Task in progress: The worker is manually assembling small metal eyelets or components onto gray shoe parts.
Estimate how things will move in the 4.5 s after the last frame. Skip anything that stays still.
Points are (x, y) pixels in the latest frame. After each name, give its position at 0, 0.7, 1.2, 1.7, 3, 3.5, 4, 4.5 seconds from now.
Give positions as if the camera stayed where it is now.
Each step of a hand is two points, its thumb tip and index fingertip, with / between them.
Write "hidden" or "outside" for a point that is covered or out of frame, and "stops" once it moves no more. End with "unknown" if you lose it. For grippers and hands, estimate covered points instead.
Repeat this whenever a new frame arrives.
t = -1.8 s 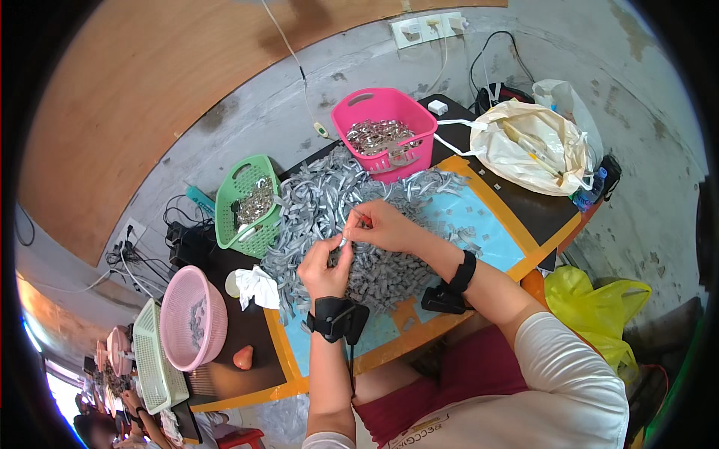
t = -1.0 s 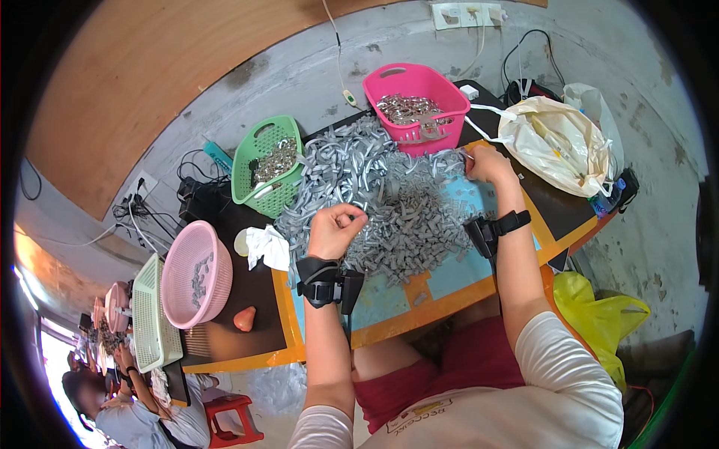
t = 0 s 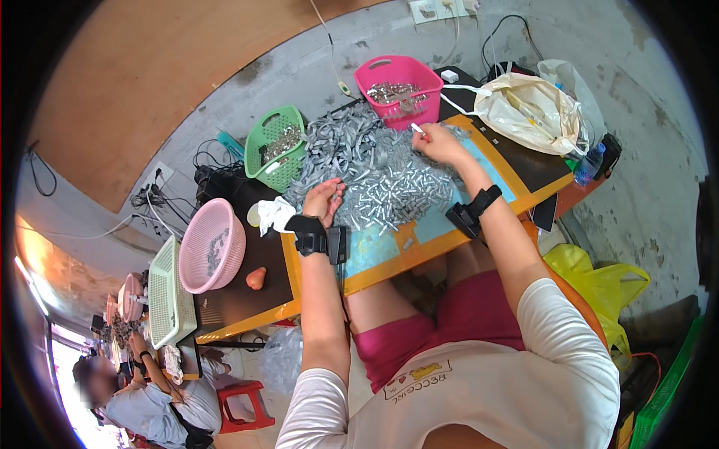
gray ribbon strip: (418, 130) (364, 199) (361, 204) (360, 181) (357, 182) (355, 183) (358, 185) (362, 178)
left hand: (335, 185)/(339, 182) (299, 166)/(307, 165) (279, 151)/(287, 148) (357, 181)/(357, 179) (351, 175)/(354, 182) (347, 175)/(351, 185) (348, 177)/(354, 184) (339, 183)/(350, 176)
right hand: (415, 144)/(419, 143) (374, 209)/(372, 202) (372, 211)/(372, 205) (365, 187)/(368, 186) (362, 181)/(361, 192) (360, 189)/(364, 192) (361, 188)/(366, 187) (373, 175)/(376, 169)

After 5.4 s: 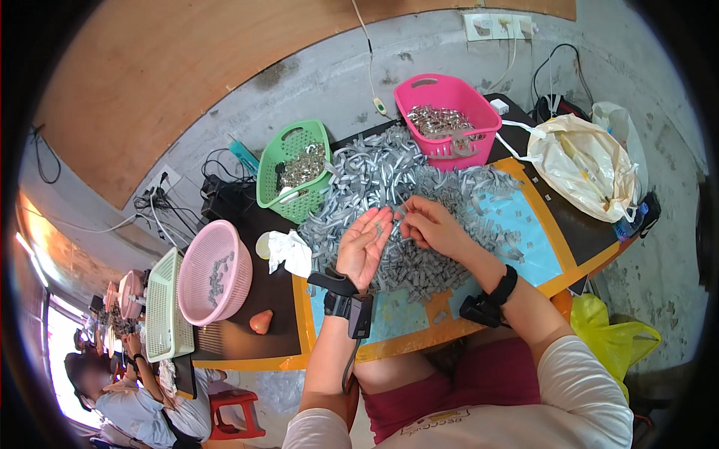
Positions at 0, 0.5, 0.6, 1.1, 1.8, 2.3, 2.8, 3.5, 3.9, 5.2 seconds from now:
small red-handled screwdriver: (409, 212) (411, 215) (411, 216) (412, 213) (416, 216) (419, 219) (438, 237) (422, 213) stops
gray ribbon strip: (399, 216) (394, 218) (393, 217) (395, 219) (394, 224) (396, 221) (430, 218) (393, 221) stops
left hand: (374, 227)/(376, 210) (368, 224)/(372, 211) (369, 223)/(372, 211) (376, 223)/(380, 211) (381, 224)/(386, 215) (382, 225)/(387, 221) (373, 219)/(378, 220) (382, 226)/(383, 229) (386, 227)/(384, 225) (387, 230)/(389, 220)
right hand: (404, 220)/(403, 217) (399, 221)/(403, 224) (397, 222)/(403, 224) (400, 222)/(405, 218) (402, 222)/(402, 223) (408, 222)/(397, 217) (445, 202)/(439, 205) (406, 221)/(402, 216) (406, 222)/(402, 217) (407, 223)/(401, 210)

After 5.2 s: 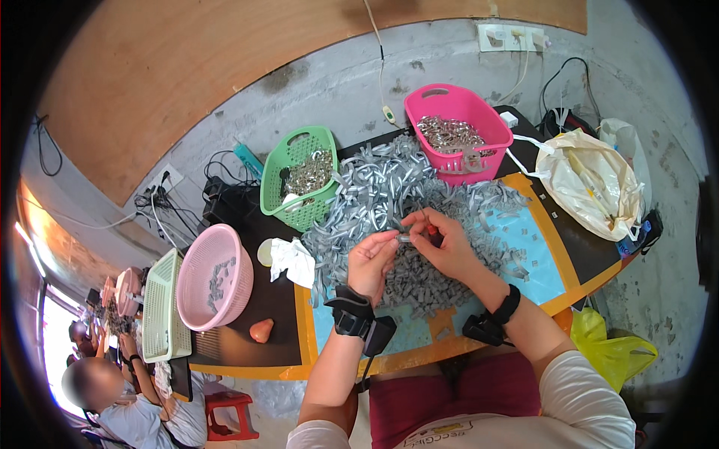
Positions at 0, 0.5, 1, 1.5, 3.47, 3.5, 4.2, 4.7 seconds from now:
left hand: (394, 244)/(395, 234) (396, 248)/(396, 237) (400, 249)/(399, 239) (400, 250)/(398, 241) (400, 251)/(399, 242) (401, 252)/(400, 242) (400, 250)/(389, 236) (403, 255)/(402, 235)
right hand: (415, 238)/(409, 225) (414, 244)/(410, 235) (412, 245)/(416, 240) (411, 244)/(415, 241) (412, 241)/(417, 245) (412, 242)/(417, 246) (411, 241)/(407, 240) (410, 244)/(407, 241)

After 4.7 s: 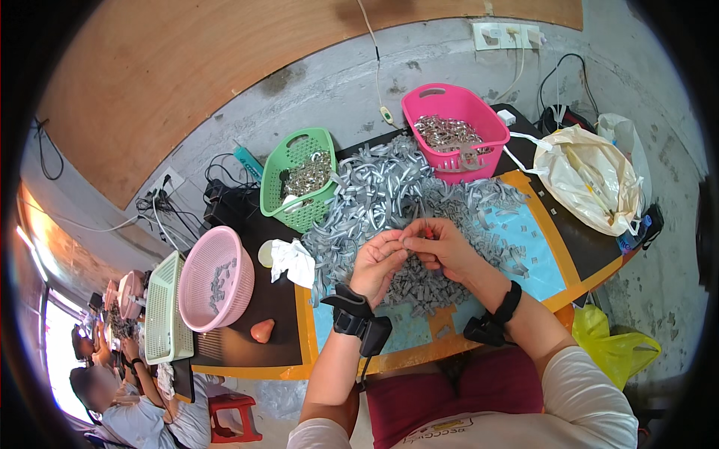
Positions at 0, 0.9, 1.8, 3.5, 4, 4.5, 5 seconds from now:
left hand: (402, 254)/(401, 234) (382, 242)/(385, 232) (399, 245)/(398, 238) (392, 240)/(388, 240) (387, 239)/(384, 234) (402, 250)/(396, 236) (399, 251)/(397, 244)

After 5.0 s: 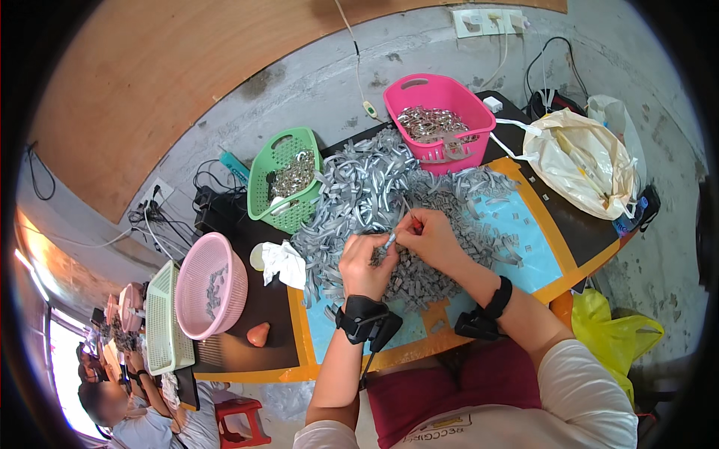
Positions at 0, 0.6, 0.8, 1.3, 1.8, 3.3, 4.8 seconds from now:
small red-handled screwdriver: (416, 222) (418, 222) (431, 211) (421, 236) (423, 229) (434, 195) (418, 228)
gray ribbon strip: hidden hidden hidden hidden hidden (422, 214) (393, 238)
left hand: (387, 246)/(384, 240) (372, 234)/(362, 222) (339, 234)/(338, 222) (344, 234)/(344, 221) (384, 243)/(388, 231) (361, 229)/(368, 224) (387, 246)/(384, 238)
right hand: (397, 235)/(401, 234) (398, 239)/(400, 238) (416, 223)/(420, 218) (416, 255)/(412, 245) (413, 252)/(414, 245) (420, 200)/(424, 204) (397, 234)/(401, 242)

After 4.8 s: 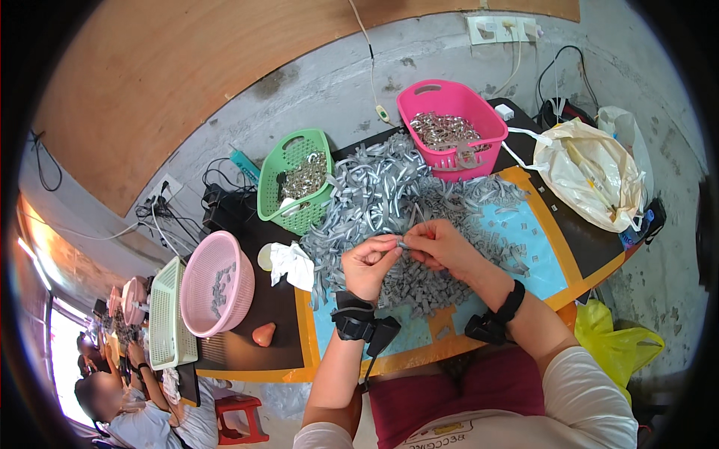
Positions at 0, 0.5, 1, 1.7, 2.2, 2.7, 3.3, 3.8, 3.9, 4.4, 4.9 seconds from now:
right hand: (407, 240)/(410, 249) (405, 240)/(407, 246) (403, 245)/(402, 238) (409, 239)/(403, 235) (404, 243)/(400, 238) (410, 241)/(405, 241) (406, 243)/(410, 246) (406, 241)/(404, 240) (406, 243)/(404, 240) (404, 245)/(401, 243) (405, 240)/(404, 237)

